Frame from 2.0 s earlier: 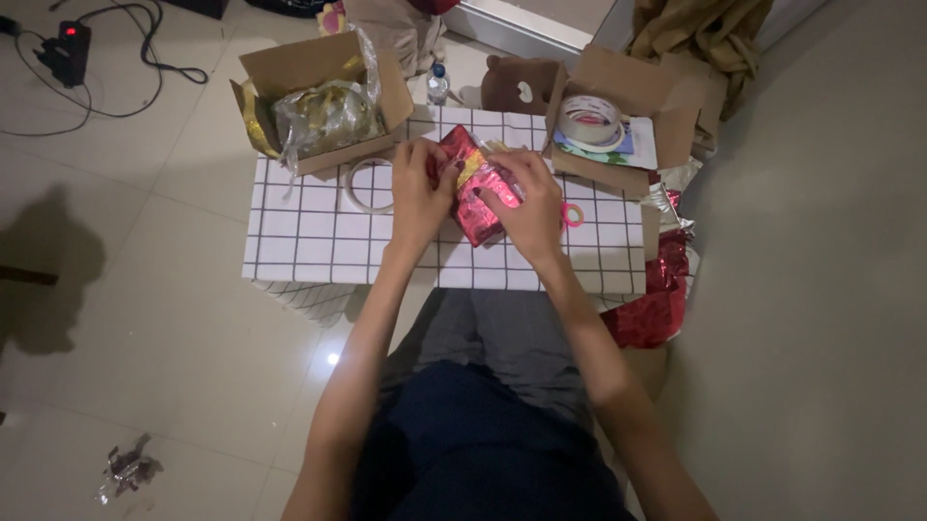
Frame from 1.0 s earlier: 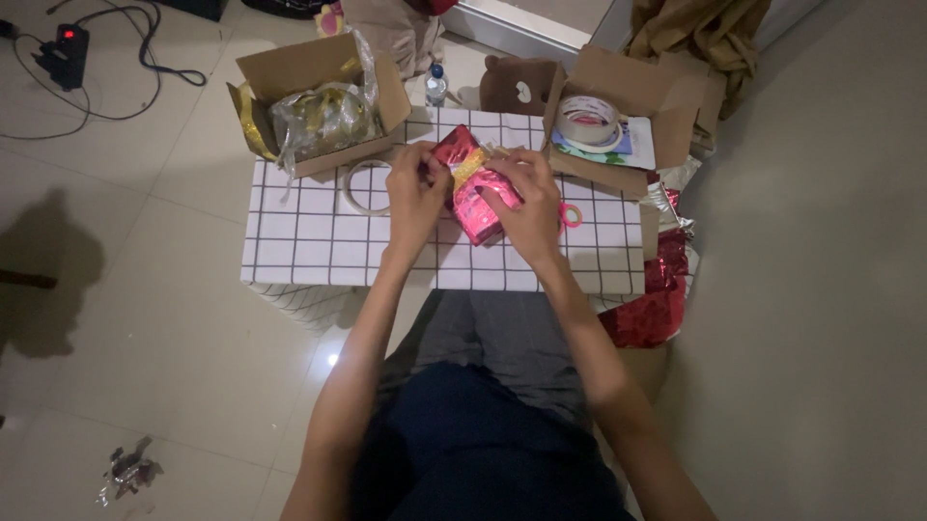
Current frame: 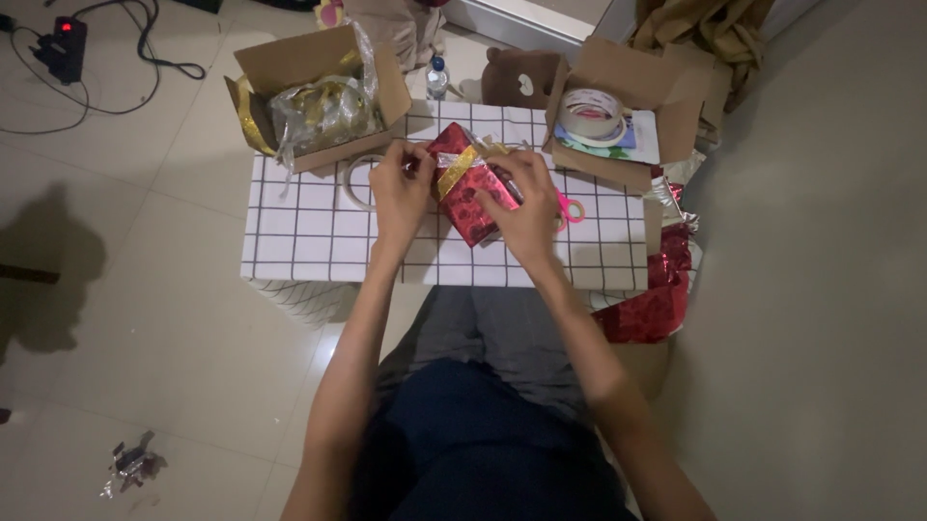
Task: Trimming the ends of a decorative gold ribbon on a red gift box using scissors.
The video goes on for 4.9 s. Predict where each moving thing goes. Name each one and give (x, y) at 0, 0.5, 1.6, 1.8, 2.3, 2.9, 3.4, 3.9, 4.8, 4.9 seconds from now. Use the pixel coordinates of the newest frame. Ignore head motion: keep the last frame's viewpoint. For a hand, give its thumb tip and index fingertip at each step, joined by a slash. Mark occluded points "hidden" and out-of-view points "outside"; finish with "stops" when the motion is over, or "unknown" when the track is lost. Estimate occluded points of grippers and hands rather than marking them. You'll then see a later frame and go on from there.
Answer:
red foil gift box with gold and silver ribbon: (474, 182) (477, 182) (489, 168) (489, 170) (483, 172) (481, 170) (480, 173) (482, 169) stops
left hand: (429, 159)/(427, 159) (481, 170)/(476, 153) (448, 159)/(439, 154) (439, 150)/(434, 148) (425, 145)/(423, 138) (430, 162)/(428, 154) (445, 197)/(431, 175) (505, 218)/(446, 168) stops
right hand: (475, 190)/(488, 161) (474, 193)/(488, 161) (492, 196)/(532, 145) (488, 201)/(528, 141) (478, 214)/(476, 157) (463, 205)/(458, 166) (478, 200)/(517, 122) (507, 201)/(516, 151) (500, 213)/(516, 159) (500, 212)/(518, 158)

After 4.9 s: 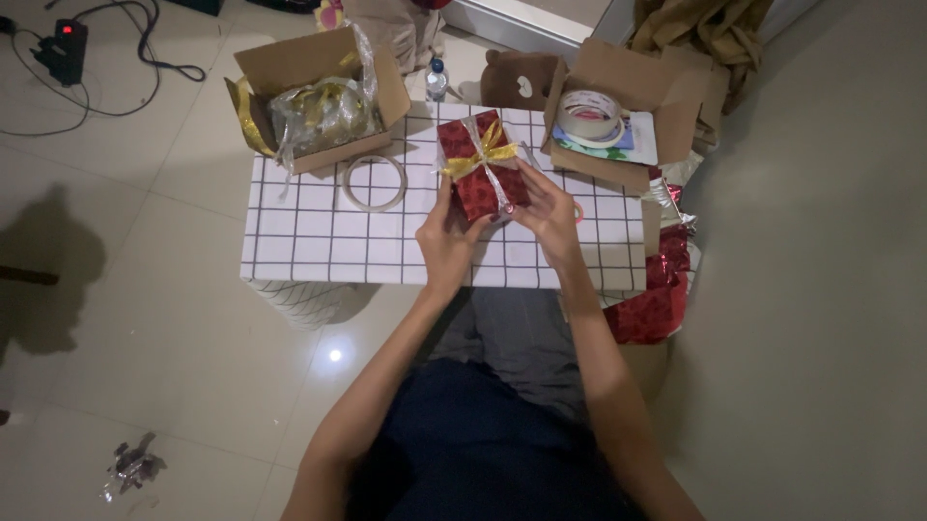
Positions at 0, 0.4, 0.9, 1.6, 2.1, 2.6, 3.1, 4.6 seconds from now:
left hand: (499, 216)/(448, 171) (500, 216)/(450, 171) (458, 212)/(444, 170) (459, 167)/(446, 167) (465, 164)/(447, 163) (461, 157)/(440, 154) (455, 154)/(435, 152) (475, 174)/(479, 158)
right hand: (500, 212)/(518, 158) (504, 212)/(522, 160) (472, 212)/(529, 146) (500, 190)/(524, 157) (474, 170)/(515, 147) (479, 175)/(512, 146) (485, 182)/(514, 146) (496, 187)/(493, 154)

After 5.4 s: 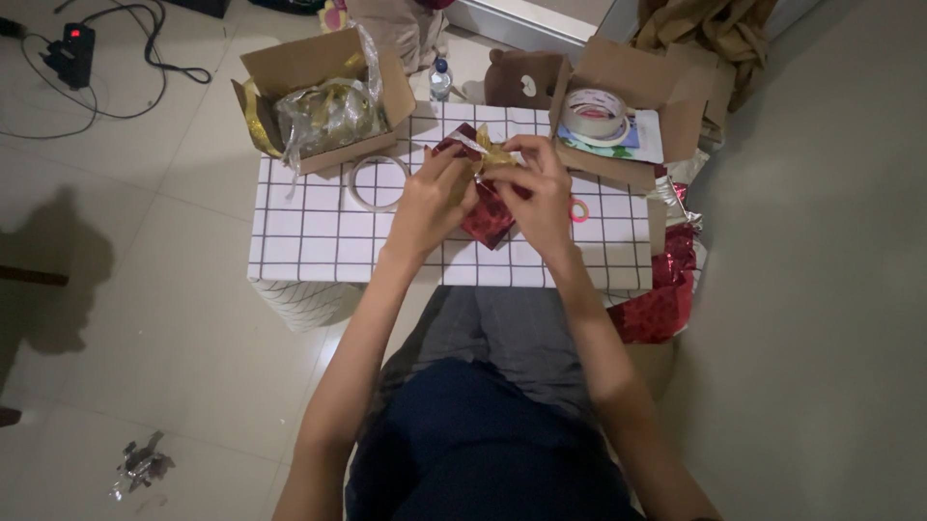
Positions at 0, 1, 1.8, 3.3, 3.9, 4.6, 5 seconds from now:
left hand: (472, 181)/(473, 169) (469, 174)/(469, 170) (473, 169)/(473, 168) (478, 159)/(474, 155) stops

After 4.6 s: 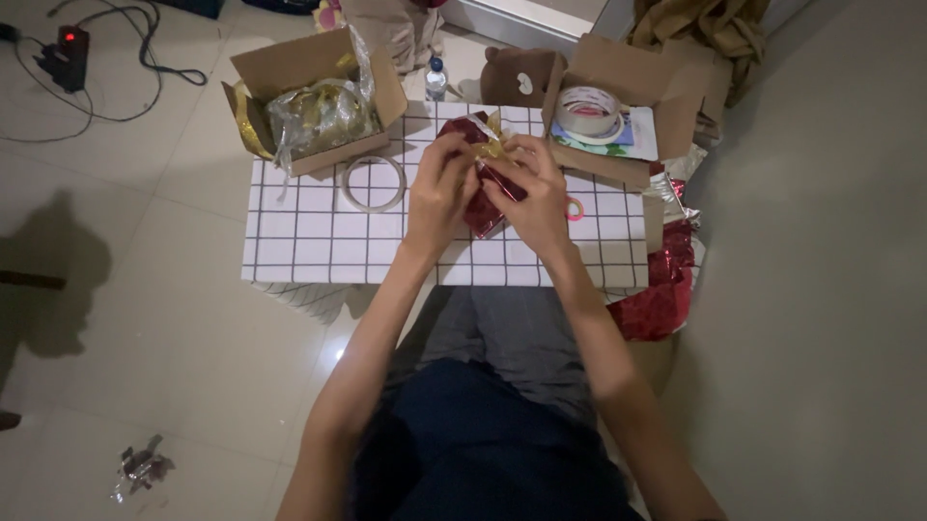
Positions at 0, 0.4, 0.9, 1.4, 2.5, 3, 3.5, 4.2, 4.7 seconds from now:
left hand: (473, 159)/(470, 157) (473, 157)/(469, 156) (470, 158)/(467, 156) (473, 159)/(467, 148) (449, 156)/(435, 139) (448, 154)/(438, 141) (434, 159)/(426, 139) (433, 173)/(434, 155) (441, 177)/(436, 161)
right hand: (483, 181)/(482, 162) (482, 179)/(481, 162) (479, 180)/(477, 164) (478, 182)/(481, 159) (485, 180)/(485, 159) (487, 180)/(487, 157) (508, 166)/(519, 148) (521, 176)/(507, 166) (505, 170)/(520, 135)

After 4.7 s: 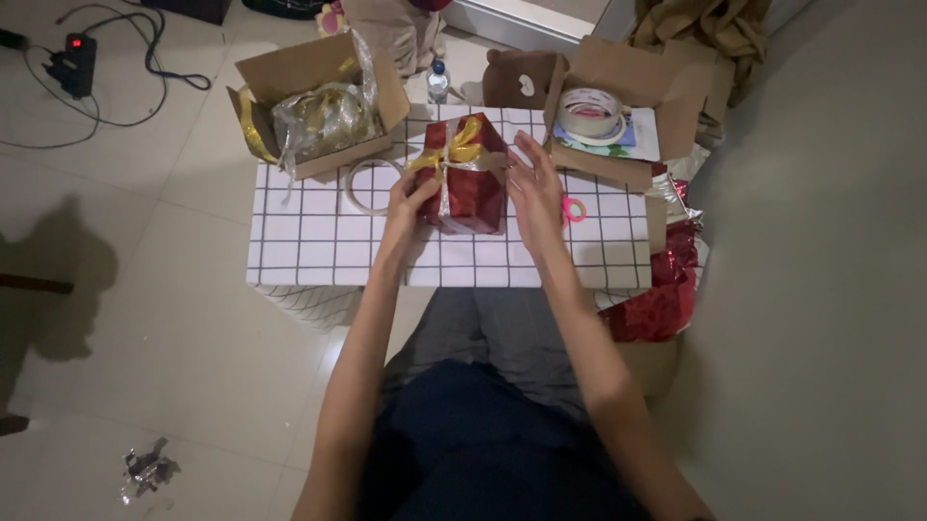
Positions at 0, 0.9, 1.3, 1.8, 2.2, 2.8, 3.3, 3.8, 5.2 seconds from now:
red foil gift box with gold and silver ribbon: (463, 175) (458, 172) (455, 169) (455, 167) (458, 167) (456, 169) (463, 171) (481, 161) (498, 174)
left hand: (442, 177)/(437, 160) (477, 155)/(424, 111) (472, 156)/(425, 107) (472, 158)/(426, 109) (474, 157)/(428, 110) (473, 159)/(430, 115) (474, 150)/(430, 111) (430, 144)/(435, 120) (468, 150)/(456, 150)
right hand: (505, 169)/(520, 134) (486, 157)/(492, 149) (484, 148)/(491, 142) (487, 149)/(492, 141) (513, 159)/(510, 134) (513, 171)/(513, 144) (480, 181)/(485, 148) (500, 175)/(521, 140) (544, 189)/(542, 184)

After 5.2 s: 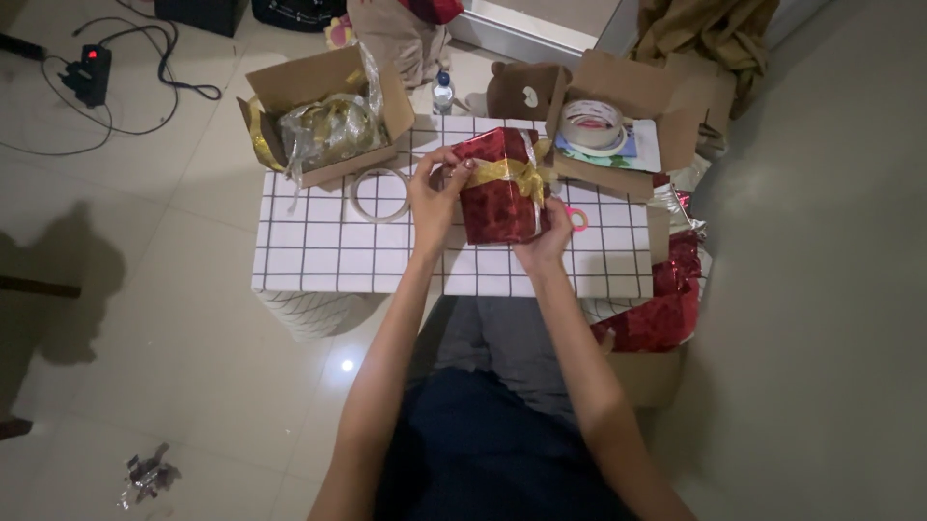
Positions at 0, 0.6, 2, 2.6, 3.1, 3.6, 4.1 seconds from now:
red foil gift box with gold and silver ribbon: (501, 185) (499, 183) (486, 174) (480, 173) stops
left hand: (473, 162)/(460, 161) (461, 155)/(456, 161) (464, 168)/(448, 145) (462, 187)/(447, 161) (458, 190)/(445, 166) (458, 195)/(445, 169) (459, 198)/(436, 168)
right hand: (547, 200)/(544, 195) (539, 199)/(537, 185) (501, 192)/(521, 157) (500, 191)/(512, 165) (499, 187)/(506, 164) (500, 191)/(505, 172) (501, 199)/(509, 168)

